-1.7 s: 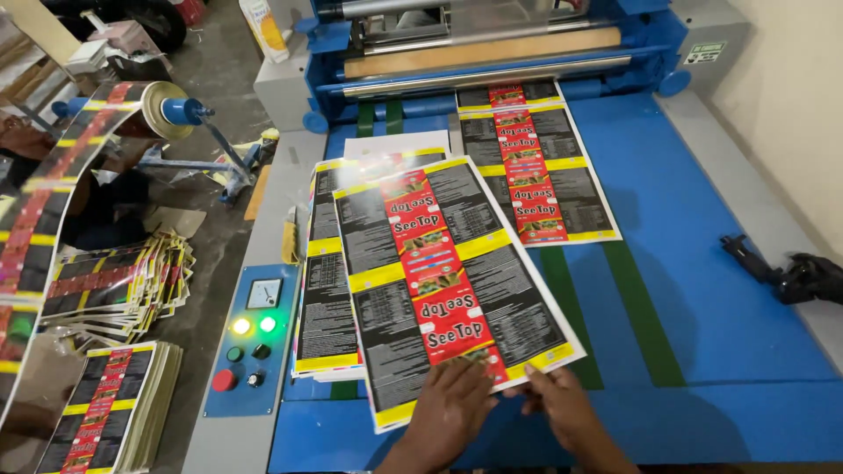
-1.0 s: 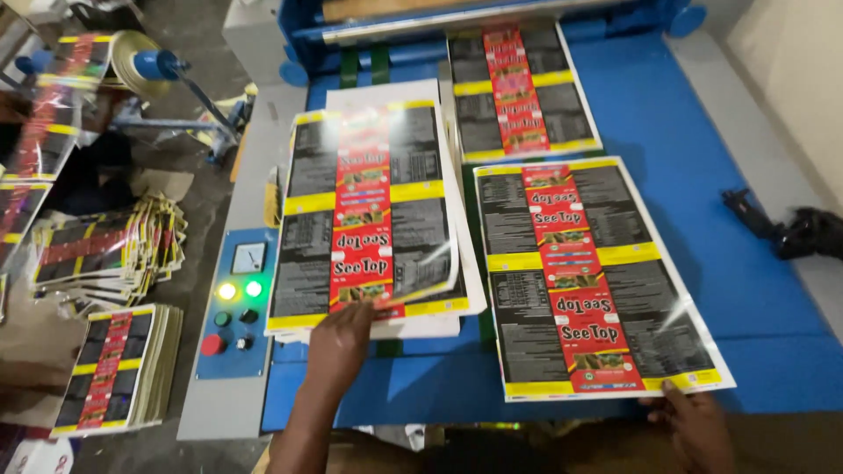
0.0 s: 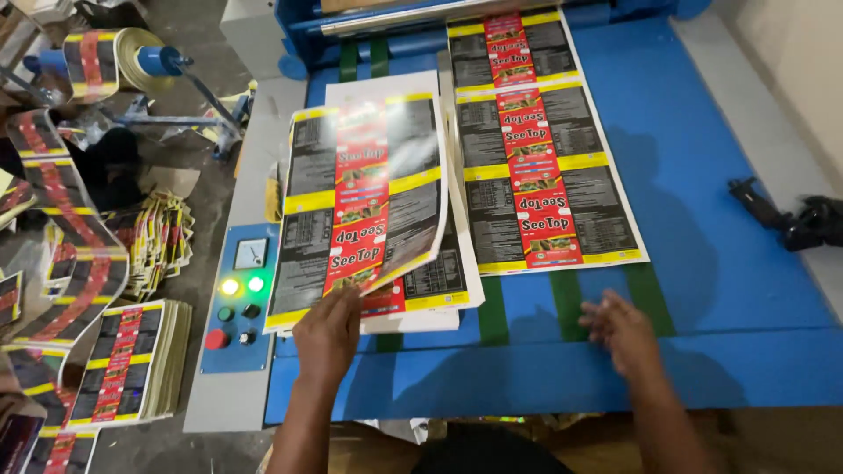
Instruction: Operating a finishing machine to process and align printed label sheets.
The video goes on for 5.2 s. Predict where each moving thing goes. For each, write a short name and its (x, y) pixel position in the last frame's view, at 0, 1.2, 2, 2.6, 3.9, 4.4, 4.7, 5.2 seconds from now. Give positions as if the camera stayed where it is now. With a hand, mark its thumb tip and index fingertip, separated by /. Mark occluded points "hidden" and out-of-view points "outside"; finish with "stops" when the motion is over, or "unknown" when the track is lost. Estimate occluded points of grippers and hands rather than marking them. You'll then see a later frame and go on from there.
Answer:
SeeTop printed label sheet: (362, 198) (583, 254) (546, 207) (528, 119) stops
SeeTop printed label sheet: (428, 279) (375, 188) (370, 195) (416, 239) (570, 263) (556, 220) (516, 114) (516, 114)
SeeTop printed label sheet: hidden hidden hidden (304, 239) (372, 189) (371, 191) (368, 194) (421, 242)
left hand: (364, 300)/(363, 291) (372, 303)/(372, 286) (363, 309)/(366, 296) (445, 353)/(450, 333) (364, 308)/(359, 296) (350, 303)/(353, 295) (346, 305)/(351, 291) (439, 367)/(433, 340)
right hand: (604, 303)/(601, 291) (670, 371)/(665, 361) (610, 298)/(604, 293) (527, 350)/(516, 338) (649, 380)/(644, 375) (623, 315)/(617, 309) (614, 343)/(611, 328) (536, 326)/(530, 319)

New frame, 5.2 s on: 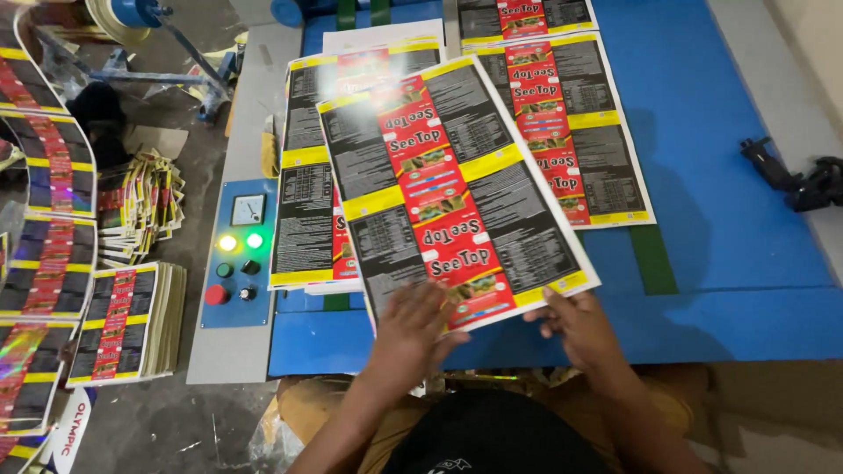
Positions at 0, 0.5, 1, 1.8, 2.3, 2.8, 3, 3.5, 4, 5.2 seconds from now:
small black and silver control knob: (248, 294) (256, 265) (258, 283) stops
SeeTop printed label sheet: (441, 198) (566, 213) (600, 249) (588, 211) (570, 147) (567, 106) stops
SeeTop printed label sheet: (311, 184) (311, 184) (311, 184) (311, 184) (397, 145) (401, 159) (436, 192) (542, 199) (601, 229) (543, 81)
SeeTop printed label sheet: hidden hidden hidden hidden hidden hidden (324, 180) (324, 180) (394, 147) (467, 201)
left hand: (450, 326)/(446, 299) (267, 270)/(258, 268) (270, 280)/(254, 287) (296, 270)/(286, 264) (407, 270)/(400, 242) (405, 267)/(414, 248) (474, 307)/(484, 279) (422, 277)/(402, 233) (383, 252)/(385, 237) (475, 339)/(467, 310)
right hand: (545, 292)/(539, 286) (679, 348)/(674, 342) (699, 380)/(694, 374) (670, 332)/(666, 325) (639, 225)/(634, 222) (566, 281)/(562, 267) (509, 298)/(498, 283) (629, 306)/(626, 302) (673, 343)/(670, 342) (567, 305)/(556, 309)

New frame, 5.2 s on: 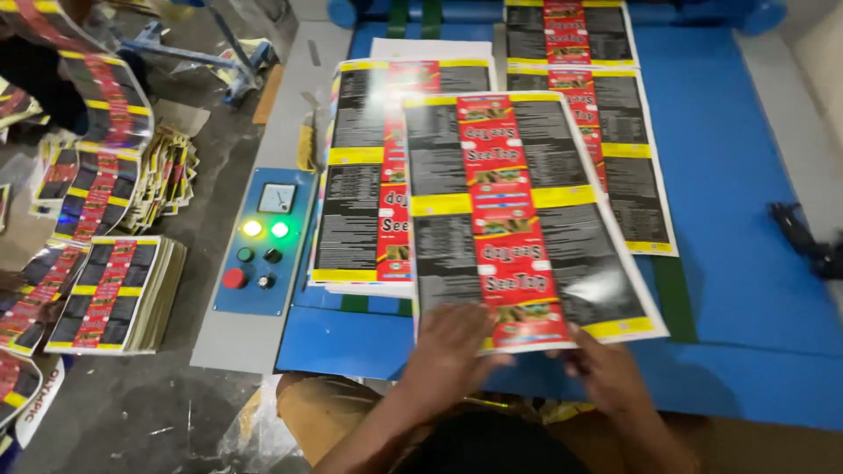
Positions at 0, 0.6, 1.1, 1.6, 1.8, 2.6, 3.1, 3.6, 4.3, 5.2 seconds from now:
SeeTop printed label sheet: (508, 213) (620, 272) (609, 274) (604, 204) (609, 181) (673, 92) (673, 92) (673, 92) (673, 92) hidden
SeeTop printed label sheet: (369, 165) (369, 165) (369, 165) (369, 165) (431, 147) (439, 159) (554, 190) (638, 221) (645, 65) (645, 65)
SeeTop printed label sheet: hidden hidden hidden hidden hidden hidden (374, 166) (427, 146) (425, 151) (635, 232)
SeeTop printed label sheet: hidden hidden hidden hidden hidden hidden hidden hidden (467, 244) (418, 153)
left hand: (489, 352)/(483, 322) (279, 269)/(259, 274) (280, 272)/(266, 272) (387, 275)/(373, 249) (432, 287)/(421, 243) (402, 255)/(393, 250) (511, 319)/(517, 290) (401, 267)/(406, 250) (381, 255)/(382, 245) (411, 277)/(409, 249)
right hand: (576, 329)/(563, 331) (702, 385)/(697, 394) (696, 413)/(694, 416) (646, 316)/(643, 311) (644, 290)/(639, 283) (586, 322)/(579, 304) (583, 303)/(575, 297) (668, 343)/(663, 337) (623, 271)/(626, 262) (677, 361)/(675, 357)

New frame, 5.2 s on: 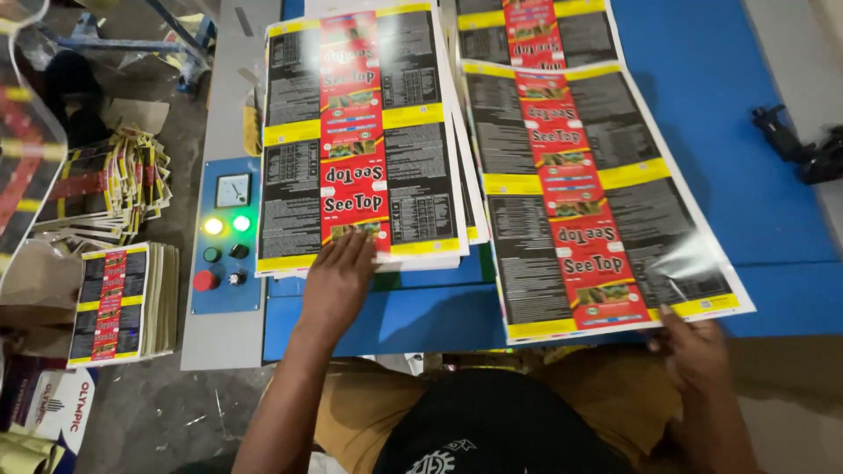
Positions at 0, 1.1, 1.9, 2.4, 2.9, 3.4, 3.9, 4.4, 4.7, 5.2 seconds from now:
SeeTop printed label sheet: (580, 195) (551, 39) (551, 39) (551, 39) (551, 39) hidden hidden hidden hidden hidden
SeeTop printed label sheet: (356, 136) (346, 133) (551, 189) (575, 212) (555, 144) (535, 58) stops
SeeTop printed label sheet: hidden (421, 235) (349, 138) (351, 138) (350, 138) (416, 191) (539, 196) (574, 213) (558, 183) (525, 36)
SeeTop printed label sheet: hidden hidden hidden hidden (445, 212) (445, 212) (445, 212) (354, 135) (360, 143) (363, 163)
left hand: (375, 265)/(368, 237) (343, 250)/(341, 237) (376, 279)/(365, 246) (349, 251)/(348, 243) (348, 255)/(350, 240) (475, 320)/(479, 292) (380, 276)/(365, 241) (347, 251)/(343, 246) (351, 259)/(351, 250) (375, 292)/(383, 268)
right hand: (662, 308)/(659, 303) (593, 270)/(592, 254) (646, 308)/(639, 304) (659, 329)/(653, 325) (624, 253)/(619, 244) (522, 287)/(515, 278) (647, 305)/(640, 300) (668, 329)/(663, 326) (638, 286)/(630, 284) (601, 269)/(602, 253)

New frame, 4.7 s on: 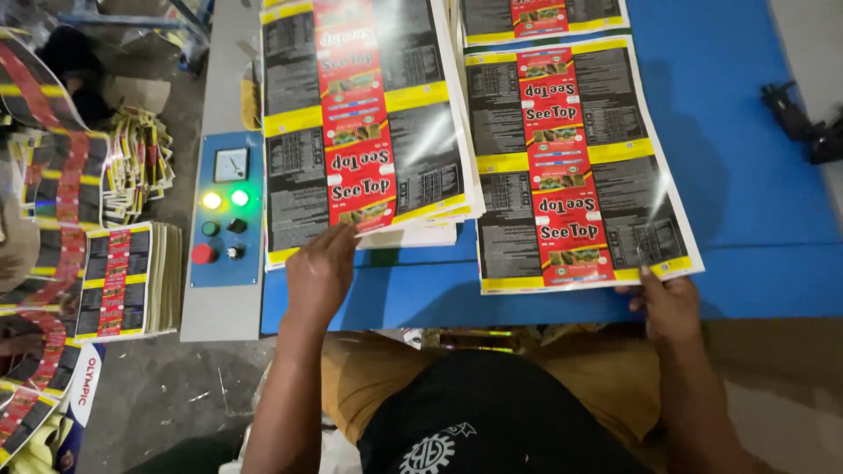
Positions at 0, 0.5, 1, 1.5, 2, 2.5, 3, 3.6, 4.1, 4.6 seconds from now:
SeeTop printed label sheet: (562, 161) (530, 3) (530, 3) (530, 3) (530, 3) (530, 3) (530, 3) hidden hidden hidden
SeeTop printed label sheet: (358, 118) (354, 139) (441, 191) (593, 202) (569, 189) (561, 123) (550, 21) stops
SeeTop printed label sheet: hidden (281, 8) (281, 8) (342, 120) (352, 115) (351, 118) (475, 163) (601, 197) (574, 169) (559, 109)
SeeTop printed label sheet: hidden hidden hidden hidden hidden (432, 198) (432, 198) (362, 112) (359, 115) (363, 123)
left hand: (351, 238)/(351, 229) (376, 271)/(383, 247) (427, 281)/(424, 255) (361, 248)/(360, 235) (349, 239)/(350, 229) (329, 238)/(329, 227) (466, 307)/(467, 280) (348, 237)/(351, 225) (351, 241)/(352, 228) (365, 258)/(372, 240)
right hand: (643, 268)/(636, 266) (606, 250)/(608, 234) (588, 270)/(581, 268) (692, 321)/(687, 311) (648, 303)/(643, 297) (618, 228)/(616, 218) (549, 272)/(545, 266) (677, 318)/(672, 315) (641, 279)/(637, 275) (602, 273)/(599, 253)

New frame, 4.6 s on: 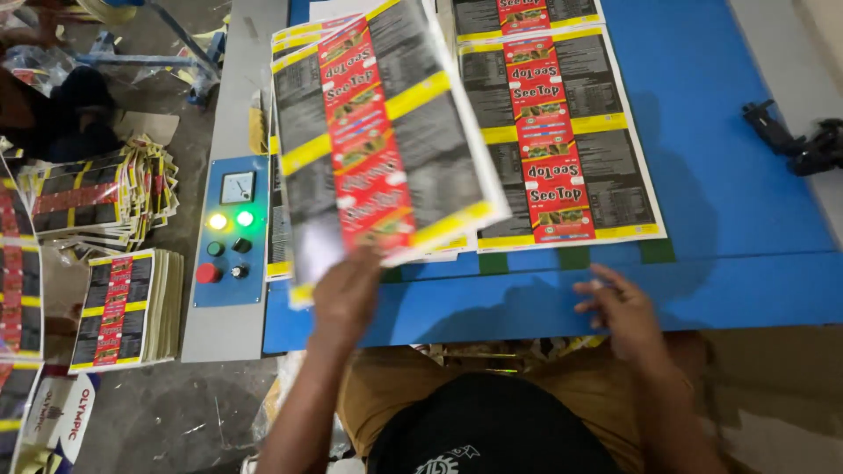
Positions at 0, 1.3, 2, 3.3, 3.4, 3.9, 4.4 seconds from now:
small black and silver control knob: (238, 271) (256, 272) (272, 267) stops
SeeTop printed label sheet: (369, 142) (607, 247) (564, 154) hidden hidden hidden outside
SeeTop printed label sheet: hidden (393, 149) (370, 132) (415, 179) (418, 183) (601, 163) (557, 84)
left hand: (369, 270)/(377, 251) (262, 270)/(249, 272) (415, 260)/(395, 216) unknown
right hand: (597, 284)/(592, 265) (720, 300)/(714, 300) (650, 254)/(647, 249) (439, 175)/(434, 169) (487, 186)/(483, 179) (657, 257)/(656, 250) (608, 154)/(605, 149)

